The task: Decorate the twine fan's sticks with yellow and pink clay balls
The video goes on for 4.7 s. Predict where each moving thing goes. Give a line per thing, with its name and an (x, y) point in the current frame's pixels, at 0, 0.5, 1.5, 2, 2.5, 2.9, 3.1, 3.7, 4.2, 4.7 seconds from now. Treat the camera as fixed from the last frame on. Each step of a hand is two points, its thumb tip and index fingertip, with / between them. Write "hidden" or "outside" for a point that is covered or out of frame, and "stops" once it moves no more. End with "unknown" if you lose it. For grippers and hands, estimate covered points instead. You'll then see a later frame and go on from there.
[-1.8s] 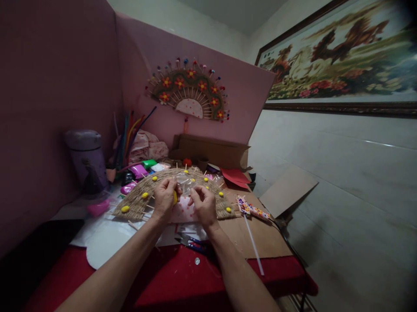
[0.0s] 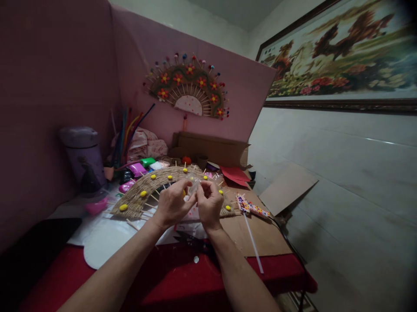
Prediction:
yellow clay lump: hidden hidden hidden hidden hidden (187, 183) (197, 191) (196, 187) (192, 185) (189, 186)
small clear plastic bag: (193, 188) (194, 181) (193, 188) (193, 189) (196, 182) (200, 182) (203, 183) (201, 185) (197, 186) (195, 188)
left hand: (195, 194)/(192, 188) (187, 187)/(189, 189) (193, 192)/(197, 190) (191, 191)/(193, 192) (188, 186)/(189, 186) (192, 187)/(190, 176) (200, 195)/(201, 186) (198, 192)/(198, 178) (189, 189)/(195, 182) (194, 188)/(194, 182)

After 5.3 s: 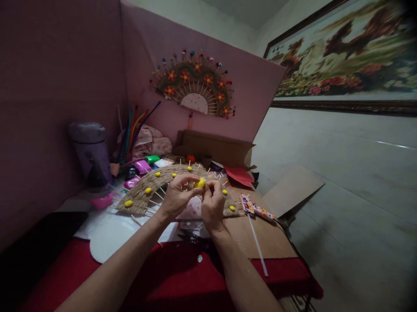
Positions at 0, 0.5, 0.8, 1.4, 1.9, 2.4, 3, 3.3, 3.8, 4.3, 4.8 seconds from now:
yellow clay lump: (201, 184) (194, 183) (194, 183) (193, 189) (199, 184) (194, 184) (193, 188) (199, 183) (200, 182) (196, 182) (195, 183)
small clear plastic bag: (201, 185) (199, 187) (198, 187) (194, 190) (199, 186) (195, 187) (194, 189) (199, 185) (199, 185) (196, 185) (195, 187)
left hand: (204, 188)/(200, 183) (204, 189)/(197, 180) (202, 189)/(198, 180) (200, 187)/(193, 183) (201, 193)/(201, 176) (198, 187)/(189, 182) (195, 191)/(187, 186) (199, 184)/(194, 182) (193, 186)/(193, 184) stops
right hand: (206, 185)/(205, 188) (204, 189)/(202, 192) (204, 186)/(203, 190) (201, 191)/(199, 194) (206, 185)/(205, 189) (199, 187)/(200, 192) (199, 189)/(198, 193) (205, 183)/(207, 187) (205, 183)/(206, 187) (201, 188)/(199, 190) (199, 189)/(197, 190)

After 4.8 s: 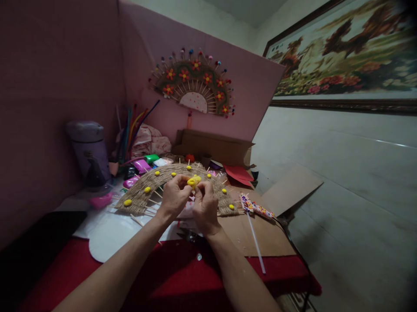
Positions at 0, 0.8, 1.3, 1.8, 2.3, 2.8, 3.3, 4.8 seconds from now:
left hand: (192, 187)/(193, 182) (194, 183)/(192, 186) (191, 185)/(191, 182) (201, 182)/(195, 180) (194, 185)/(188, 186) (199, 182)/(194, 183) (193, 183)/(186, 189) (189, 187)/(187, 186)
right hand: (198, 188)/(196, 189) (204, 184)/(203, 186) (200, 186)/(199, 187) (202, 185)/(201, 188) (198, 189)/(197, 191) (202, 186)/(201, 188) (195, 194)/(193, 194) (193, 196)/(192, 198)

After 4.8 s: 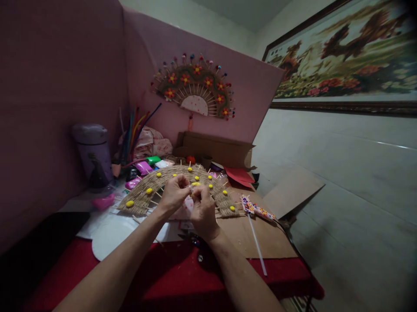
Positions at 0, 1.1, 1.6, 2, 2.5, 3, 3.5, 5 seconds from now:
yellow clay lump: (195, 185) (199, 183) (196, 186) (205, 186) (200, 189) (199, 190) (199, 191) (197, 197)
small clear plastic bag: (193, 188) (198, 186) (192, 188) (205, 188) (200, 186) (199, 187) (199, 188) (197, 193)
left hand: (191, 188)/(188, 188) (198, 187)/(197, 183) (196, 190)/(193, 187) (203, 191)/(203, 184) (197, 184)/(195, 183) (196, 180)/(194, 184) (197, 179)/(195, 185) (200, 185)/(198, 185)
right hand: (194, 197)/(193, 200) (198, 190)/(198, 193) (193, 194)/(193, 197) (210, 183)/(210, 187) (206, 181)/(205, 184) (205, 181)/(204, 184) (207, 180)/(205, 184) (203, 184)/(201, 187)

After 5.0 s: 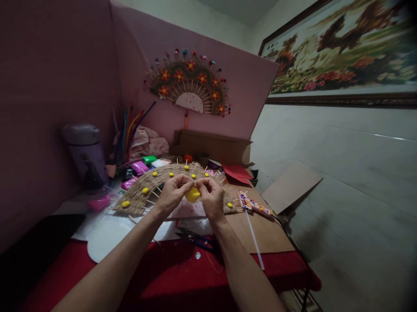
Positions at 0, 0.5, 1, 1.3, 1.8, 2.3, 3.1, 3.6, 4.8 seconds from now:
yellow clay lump: (193, 195) (191, 197) (192, 196) (189, 193) (190, 194) (189, 192) (191, 194) (192, 190) (200, 181)
small clear plastic bag: (193, 192) (191, 194) (192, 192) (190, 190) (190, 191) (189, 188) (190, 189) (192, 187) (202, 179)
left hand: (195, 183)/(193, 183) (196, 185)/(193, 187) (196, 184)/(192, 187) (193, 180)/(190, 185) (194, 181)/(192, 185) (191, 178)/(189, 183) (174, 172)/(177, 185) (181, 176)/(184, 182) (197, 191)/(196, 191)
right hand: (198, 182)/(197, 185) (194, 183)/(196, 188) (195, 182)/(196, 187) (197, 181)/(197, 188) (195, 182)/(197, 189) (197, 181)/(199, 189) (198, 181)/(199, 189) (200, 180)/(201, 188) (209, 177)/(209, 182)

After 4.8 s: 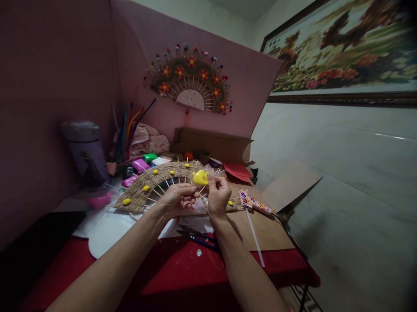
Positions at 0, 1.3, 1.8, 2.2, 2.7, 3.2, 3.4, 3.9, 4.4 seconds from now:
yellow clay lump: (201, 179) (196, 185) (179, 155) (151, 151) stops
small clear plastic bag: (203, 177) (197, 184) (179, 151) (151, 150) stops
left hand: (198, 189)/(197, 189) (201, 188)/(197, 185) (180, 154)/(178, 154) (167, 157)/(164, 155) (172, 187)/(174, 182) (180, 192)/(180, 186) (181, 191)/(181, 186) (179, 185)/(184, 183) (187, 191)/(188, 188)
right hand: (210, 175)/(210, 180) (209, 174)/(203, 183) (223, 174)/(212, 177) unknown

